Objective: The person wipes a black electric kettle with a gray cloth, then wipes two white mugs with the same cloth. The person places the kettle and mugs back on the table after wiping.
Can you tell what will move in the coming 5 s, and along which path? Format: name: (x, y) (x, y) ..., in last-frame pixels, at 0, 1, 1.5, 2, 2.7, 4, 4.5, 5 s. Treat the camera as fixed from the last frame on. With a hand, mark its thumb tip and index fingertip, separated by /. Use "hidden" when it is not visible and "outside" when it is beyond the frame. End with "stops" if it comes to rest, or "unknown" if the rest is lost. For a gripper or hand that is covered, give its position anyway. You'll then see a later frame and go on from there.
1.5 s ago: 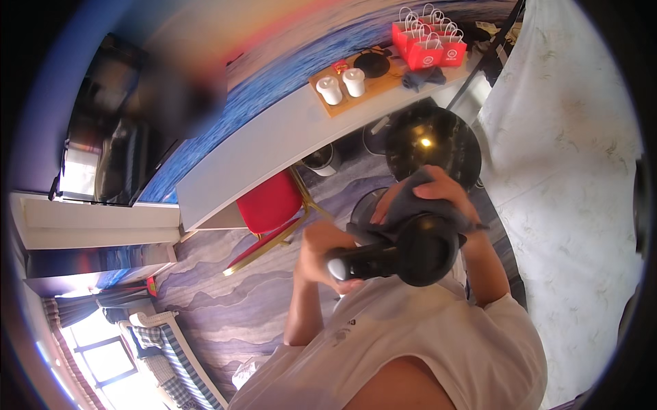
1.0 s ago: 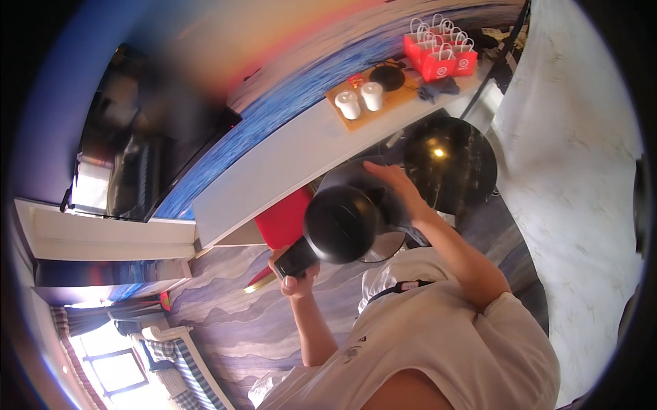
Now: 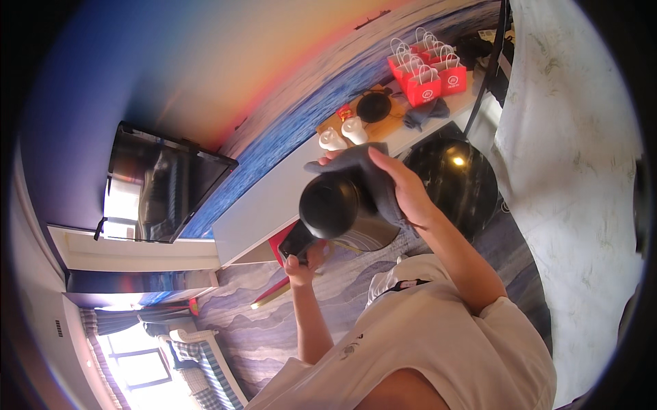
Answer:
black and steel electric kettle: (345, 212) (378, 207) (395, 208) (352, 216) (302, 248) (472, 196) (478, 182) (458, 204)
gray wiping cloth: (372, 176) (404, 156) (413, 124) (388, 203) (353, 221) (446, 162) (440, 163) (405, 184)
left hand: (284, 260)/(308, 262) (326, 259)/(352, 268) (338, 247)/(357, 260) (309, 259)/(322, 256) (270, 286)/(281, 277) (431, 219)/(422, 210) (450, 219)/(430, 211) (426, 245)/(411, 232)
right hand: (373, 147)/(334, 158) (399, 133)/(370, 147) (446, 93)/(417, 83) (388, 183)/(377, 196) (343, 207)/(336, 205) (458, 169)/(444, 154) (433, 150)/(426, 171) (391, 168)/(390, 184)

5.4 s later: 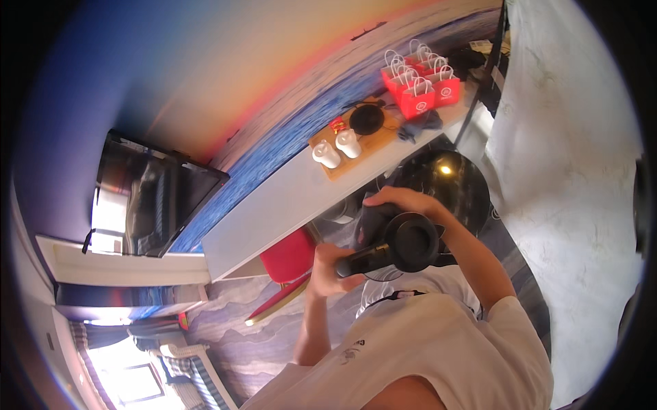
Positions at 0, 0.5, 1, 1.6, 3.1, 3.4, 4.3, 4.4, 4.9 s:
black and steel electric kettle: (398, 246) (365, 290) (284, 271) (302, 252) (404, 135) (462, 151) (429, 171) (405, 173) (371, 188)
gray wiping cloth: (376, 217) (339, 262) (297, 254) (328, 234) (438, 178) (388, 173) (401, 231) (415, 233) (371, 251)
left hand: (360, 279)/(353, 263) (308, 315)/(318, 288) (245, 317)/(274, 311) (268, 301)/(288, 297) (353, 215)/(378, 224) (447, 223)/(431, 205) (366, 234)/(369, 212) (340, 236)/(355, 227) (306, 255)/(322, 256)
right hand: (374, 211)/(365, 213) (331, 251)/(328, 260) (297, 234)/(279, 232) (327, 212)/(311, 221) (447, 156)/(429, 142) (442, 158)/(422, 149) (429, 193)/(408, 185) (431, 186)/(411, 181) (403, 208)/(379, 205)

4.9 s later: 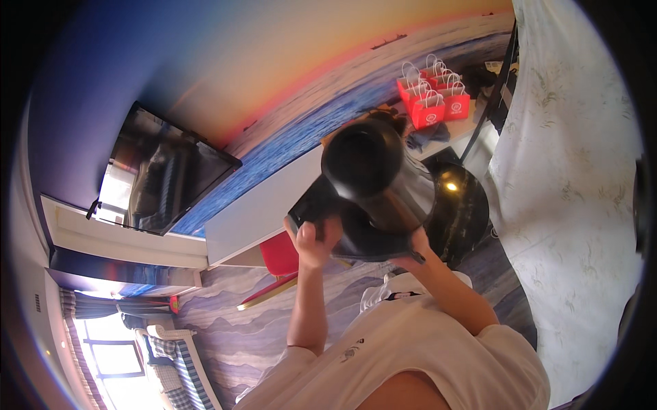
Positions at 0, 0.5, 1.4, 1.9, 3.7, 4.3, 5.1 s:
black and steel electric kettle: (377, 177) (365, 194) (335, 192) (344, 187) (366, 174) (406, 180) (374, 125)
gray wiping cloth: (370, 241) (354, 251) (384, 196) (402, 163) (394, 235) (452, 201) (436, 222)
left hand: (311, 229)/(324, 236) (304, 227)/(314, 243) (308, 232)/(301, 252) (317, 244)/(313, 251) (372, 231)/(370, 234) (401, 231)/(397, 232) (376, 136)/(375, 148)
right hand: (404, 204)/(382, 199) (396, 213)/(374, 203) (375, 190)/(355, 182) (416, 169)/(393, 158) (395, 184)/(377, 186) (439, 179)/(423, 178) (457, 215)/(444, 209)

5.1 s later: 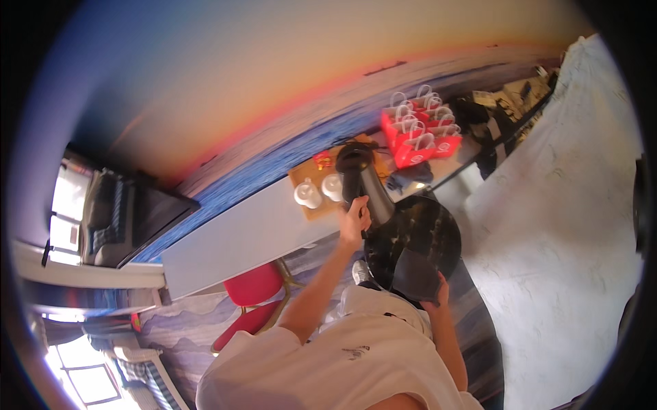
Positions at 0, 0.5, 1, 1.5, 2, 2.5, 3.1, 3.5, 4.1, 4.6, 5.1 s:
black and steel electric kettle: (364, 184) (401, 203) (383, 203) (429, 238) (409, 228) (455, 264) (409, 236) (444, 259) (380, 216) (399, 228) (407, 232)
gray wiping cloth: (416, 277) (406, 262) (430, 220) (466, 194) (437, 241) (441, 205) (434, 203) (410, 204) (419, 220) (409, 213) (429, 215)
left hand: (366, 198)/(363, 212) (362, 230)/(358, 242) (363, 243)/(361, 244) (398, 273)/(396, 268) (413, 206)/(433, 222) (422, 237)/(468, 241) (377, 241)/(418, 197) (411, 246)/(448, 213) (362, 230)/(394, 194) (375, 236)/(408, 200) (385, 236)/(422, 203)
right hand: (438, 270)/(425, 263) (420, 227)/(405, 213) (448, 206)/(429, 194) (502, 181)/(480, 165) (450, 228)/(434, 219) (437, 216)/(429, 211) (418, 247)/(408, 220) (403, 222)/(417, 215) (425, 257)/(404, 237) (419, 248)/(410, 233) (434, 244)/(421, 226)

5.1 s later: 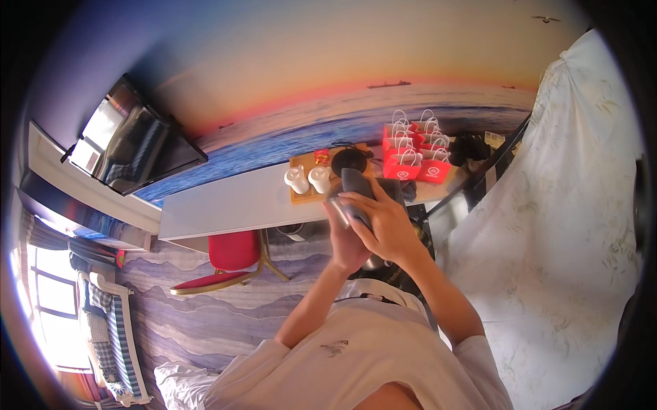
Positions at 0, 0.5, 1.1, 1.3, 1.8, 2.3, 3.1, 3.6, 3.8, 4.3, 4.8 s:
black and steel electric kettle: (345, 210) (348, 209) (368, 234) (368, 241) (337, 199) (347, 202) (375, 205) (378, 214) (389, 241) (365, 199) (345, 194)
gray wiping cloth: (358, 193) (363, 187) (336, 175) (339, 188) (344, 178) (359, 182) (391, 204) (380, 187) (408, 201) (393, 199) (378, 202)
left hand: (322, 205)/(368, 191) (319, 203)/(370, 188) (337, 201)/(361, 177) (316, 191)/(360, 174) (311, 185)/(366, 175) (320, 194)/(373, 184) (340, 199)/(396, 197) (358, 191)/(398, 193) (341, 191)/(388, 188) (339, 186)/(389, 194) (320, 189)/(362, 184)
right hand: (356, 218)/(350, 201) (358, 209)/(360, 199) (332, 184)/(329, 151) (343, 198)/(335, 164) (340, 185)/(340, 154) (359, 197)/(363, 185) (387, 218)/(386, 213) (378, 195)/(376, 181) (369, 210)/(369, 195) (386, 190)/(388, 168) (362, 239)/(360, 208)

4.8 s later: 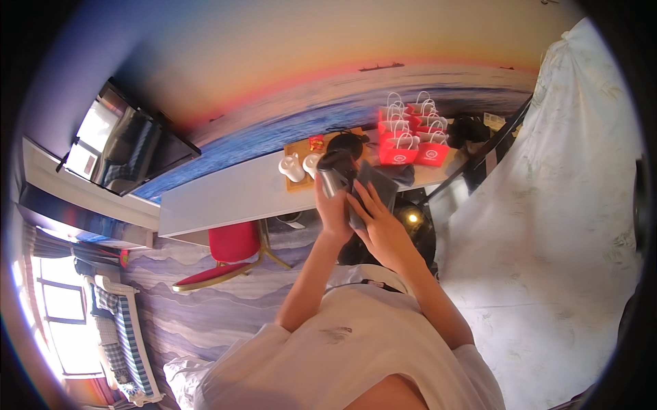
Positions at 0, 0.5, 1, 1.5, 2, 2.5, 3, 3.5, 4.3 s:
black and steel electric kettle: (340, 182) (372, 224) (359, 234) (348, 207) (339, 174) (356, 153) (356, 132) (345, 132) (349, 132)
gray wiping cloth: (374, 190) (355, 179) (350, 179) (369, 198) (405, 247) (426, 289) (428, 305) (426, 297) (416, 299)
left hand: (314, 178)/(357, 171) (325, 179)/(378, 188) (324, 194)/(368, 194) (318, 195)/(355, 187) (298, 151)/(324, 159) (342, 125)/(346, 143) (340, 110)/(349, 123) (337, 126)/(342, 128) (344, 130)/(352, 145)
right hand: (358, 228)/(355, 197) (351, 179)/(350, 168) (339, 198)/(352, 197) (363, 235)/(359, 218) (423, 231)/(415, 230) (441, 273)/(439, 285) (447, 295)/(443, 304) (444, 284)/(441, 296) (432, 285)/(431, 300)

